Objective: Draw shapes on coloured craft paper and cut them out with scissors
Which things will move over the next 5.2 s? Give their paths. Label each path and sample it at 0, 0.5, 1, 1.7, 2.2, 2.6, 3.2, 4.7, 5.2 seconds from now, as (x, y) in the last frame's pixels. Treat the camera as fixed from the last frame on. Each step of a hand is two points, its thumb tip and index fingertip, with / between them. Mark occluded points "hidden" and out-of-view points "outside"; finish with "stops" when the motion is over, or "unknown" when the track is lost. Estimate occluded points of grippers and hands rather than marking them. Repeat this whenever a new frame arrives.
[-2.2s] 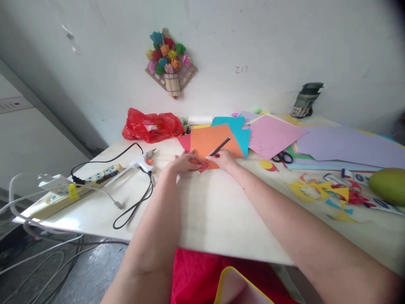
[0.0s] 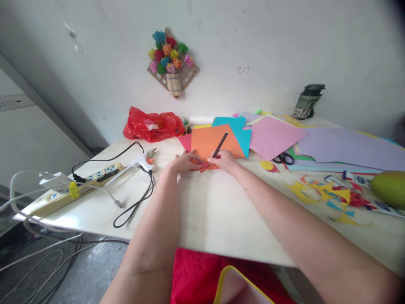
black pencil: (220, 145) (218, 142) (213, 142) (212, 146) (212, 145) (213, 145) (214, 145) (210, 147) (209, 146)
left hand: (204, 167)/(202, 164) (203, 167)/(202, 163) (203, 167)/(194, 152) (203, 168)/(190, 151) (203, 167)/(191, 151) (203, 168)/(191, 151) stops
right hand: (208, 159)/(209, 160) (205, 152)/(206, 156) (201, 154)/(203, 158) (199, 156)/(202, 158) (199, 156)/(202, 158) (200, 156)/(203, 157) (202, 155)/(205, 157) (197, 158)/(200, 159) (197, 159)/(199, 160)

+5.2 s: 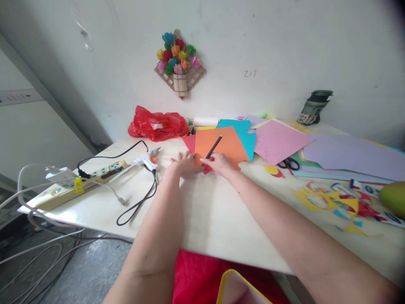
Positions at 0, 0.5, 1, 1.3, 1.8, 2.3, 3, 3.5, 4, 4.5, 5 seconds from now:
left hand: (204, 169)/(197, 154) (205, 170)/(196, 154) (206, 169)/(197, 154) (202, 171)/(196, 154) (200, 173)/(198, 160) (203, 173)/(202, 161) (203, 172)/(201, 161) (203, 173)/(202, 161) (204, 172)/(202, 161) (203, 173)/(202, 162) (202, 174)/(202, 165)

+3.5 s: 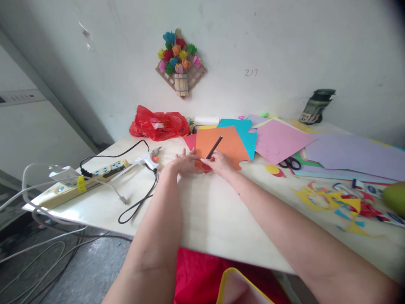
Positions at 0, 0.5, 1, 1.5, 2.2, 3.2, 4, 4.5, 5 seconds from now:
black pencil: (214, 148) (213, 148) (214, 148) (214, 147) (231, 141) (284, 125) (244, 145) (294, 129) (314, 143)
small red paper circle: (206, 167) (206, 167) (206, 167) (206, 167) (206, 167) hidden (218, 153) (242, 159) (262, 169)
left hand: (204, 172)/(202, 160) (205, 172)/(203, 161) (204, 172)/(202, 161) (203, 173)/(203, 164) (205, 163)/(202, 159) unknown
right hand: (201, 159)/(204, 161) (201, 160)/(204, 161) (202, 161)/(204, 162) (203, 161)/(204, 162) (212, 148)/(213, 153) (254, 127)/(252, 131) (219, 148)/(218, 145) (252, 133)/(250, 130) (270, 142)/(267, 143)

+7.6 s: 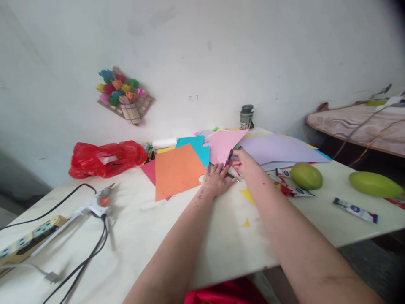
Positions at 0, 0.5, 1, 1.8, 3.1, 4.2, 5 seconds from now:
orange paper sheet: (178, 171) (177, 170) (177, 171) hidden (175, 171) (193, 160) (187, 159)
black-handled scissors: (230, 158) (213, 151) (193, 170) (196, 171) (208, 164) hidden (199, 173)
left hand: (236, 179)/(229, 167) (204, 166)/(205, 160) (155, 174)/(149, 174) unknown
right hand: (229, 152)/(230, 153) (214, 149)/(211, 147) (191, 174)/(190, 172) (193, 170)/(194, 172) (201, 158)/(205, 158) unknown

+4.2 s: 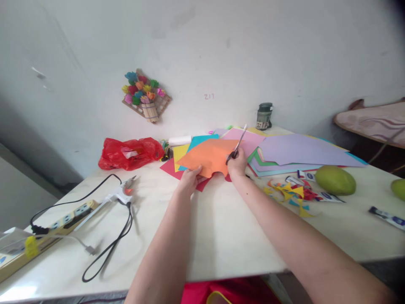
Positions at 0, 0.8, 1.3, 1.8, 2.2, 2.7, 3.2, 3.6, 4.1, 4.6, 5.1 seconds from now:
orange paper sheet: (209, 157) (203, 156) (203, 156) (206, 154) (202, 154) (201, 154) (208, 154) (207, 155) (205, 155) (213, 156) (216, 155)
black-handled scissors: hidden (217, 170) (224, 177) (214, 175) (214, 174) (213, 172) (214, 173) (213, 174) (213, 174) (216, 174) (219, 174)
left hand: (203, 166)/(203, 163) (191, 167)/(191, 165) (191, 165)/(192, 164) (196, 166)/(196, 163) (196, 166)/(197, 162) (194, 165)/(196, 161) (192, 166)/(193, 163) (192, 165)/(192, 163) (192, 166)/(193, 163) (197, 166)/(198, 164) (200, 167)/(202, 164)

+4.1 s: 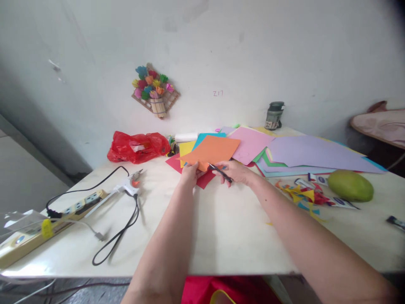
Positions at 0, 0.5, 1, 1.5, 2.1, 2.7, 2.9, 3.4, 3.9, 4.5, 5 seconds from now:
orange paper sheet: (212, 152) (220, 153) (223, 153) (224, 153) (223, 152) (220, 154) (222, 154) (222, 154) (219, 154) (224, 156) (222, 156)
black-handled scissors: (220, 171) (223, 172) (225, 172) (225, 171) (225, 171) (226, 174) stops
left hand: (198, 162)/(199, 160) (203, 163)/(205, 160) (207, 163)/(208, 161) (207, 164)/(208, 162) (205, 164)/(206, 161) (200, 163)/(202, 161) stops
right hand: (212, 172)/(214, 170) (218, 167)/(219, 176) (221, 165)/(220, 175) (221, 165)/(220, 175) (219, 170)/(220, 174) (220, 171)/(225, 179) (220, 169)/(224, 178) (217, 170)/(223, 176) (217, 172)/(218, 174) (218, 170)/(222, 177) (216, 171)/(218, 173)

